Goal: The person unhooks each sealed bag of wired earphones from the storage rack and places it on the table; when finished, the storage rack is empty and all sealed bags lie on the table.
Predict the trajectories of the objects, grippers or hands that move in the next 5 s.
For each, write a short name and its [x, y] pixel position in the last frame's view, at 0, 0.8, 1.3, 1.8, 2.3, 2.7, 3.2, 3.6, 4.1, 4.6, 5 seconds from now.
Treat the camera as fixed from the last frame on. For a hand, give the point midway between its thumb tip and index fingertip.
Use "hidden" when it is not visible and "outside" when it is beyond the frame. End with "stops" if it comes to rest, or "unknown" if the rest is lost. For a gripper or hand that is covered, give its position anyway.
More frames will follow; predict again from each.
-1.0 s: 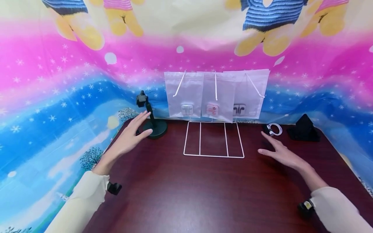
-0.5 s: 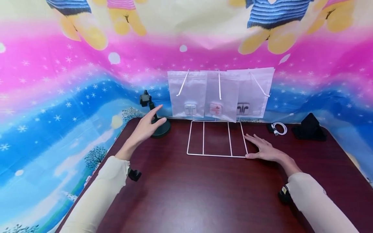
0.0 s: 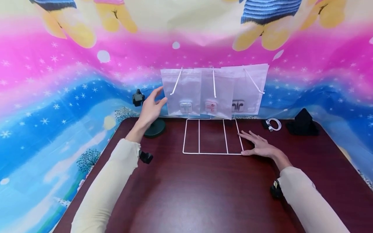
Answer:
white sealed bag with light blue earphones: [182, 93] [183, 92] [181, 95] [178, 105] [177, 113] [176, 119] [175, 123] [175, 124] [180, 126] [169, 140] [161, 144]
left hand: [162, 93] [163, 79] [162, 79] [158, 85] [153, 92] [150, 97] [146, 99] [145, 100] [149, 102] [141, 115] [133, 119]

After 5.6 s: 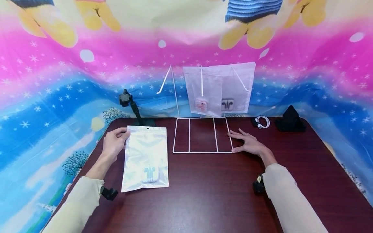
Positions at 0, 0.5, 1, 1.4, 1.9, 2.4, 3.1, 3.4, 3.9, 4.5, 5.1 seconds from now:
white sealed bag with light blue earphones: [146, 157] [152, 163] [155, 165] [157, 170] stops
white sealed bag with pink earphones: [203, 91] [203, 91] [203, 91] [203, 91] [203, 91] [203, 91] [203, 91] [203, 91] [203, 93] [202, 101] [202, 114]
left hand: [127, 130] [134, 135] [135, 140] [133, 138] [140, 124] [161, 107] [182, 84] [185, 80] [185, 79] [183, 83] [180, 92]

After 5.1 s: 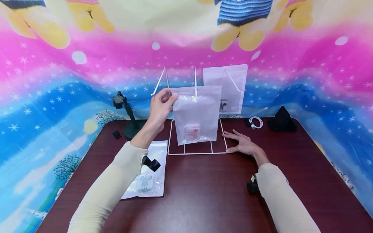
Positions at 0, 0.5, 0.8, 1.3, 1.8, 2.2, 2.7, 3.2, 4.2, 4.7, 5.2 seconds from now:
white sealed bag with pink earphones: [196, 115] [195, 124] [195, 127] [176, 132] [129, 142] [96, 156] [85, 169] [91, 171] [103, 170] [100, 170] [100, 170]
left hand: [174, 93] [172, 98] [171, 101] [149, 106] [98, 120] [64, 131] [64, 141] [76, 140] [89, 145] [99, 136] [138, 130]

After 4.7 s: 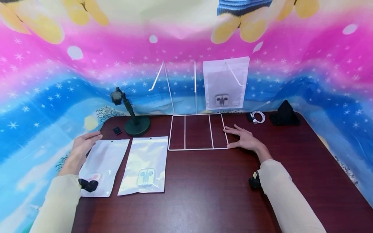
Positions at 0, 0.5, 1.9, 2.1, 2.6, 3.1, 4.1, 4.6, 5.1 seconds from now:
white sealed bag with black earphones: [225, 84] [225, 84] [225, 84] [225, 84] [225, 84] [225, 84] [227, 91] [233, 100] [237, 111]
left hand: [98, 133] [138, 127] [169, 138] stops

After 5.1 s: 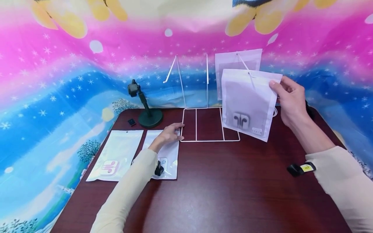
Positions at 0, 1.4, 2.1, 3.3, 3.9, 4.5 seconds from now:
white sealed bag with black earphones: [249, 104] hidden [270, 148] [266, 150] stops

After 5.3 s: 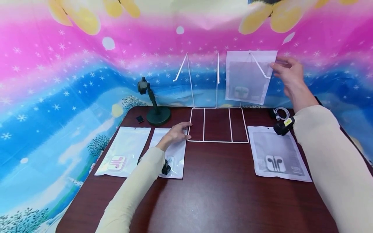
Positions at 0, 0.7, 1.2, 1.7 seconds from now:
white sealed bag with mint green earphones: [249, 76] [252, 84] [257, 94] [263, 106]
right hand: [270, 59] [270, 66] [277, 74] [285, 81]

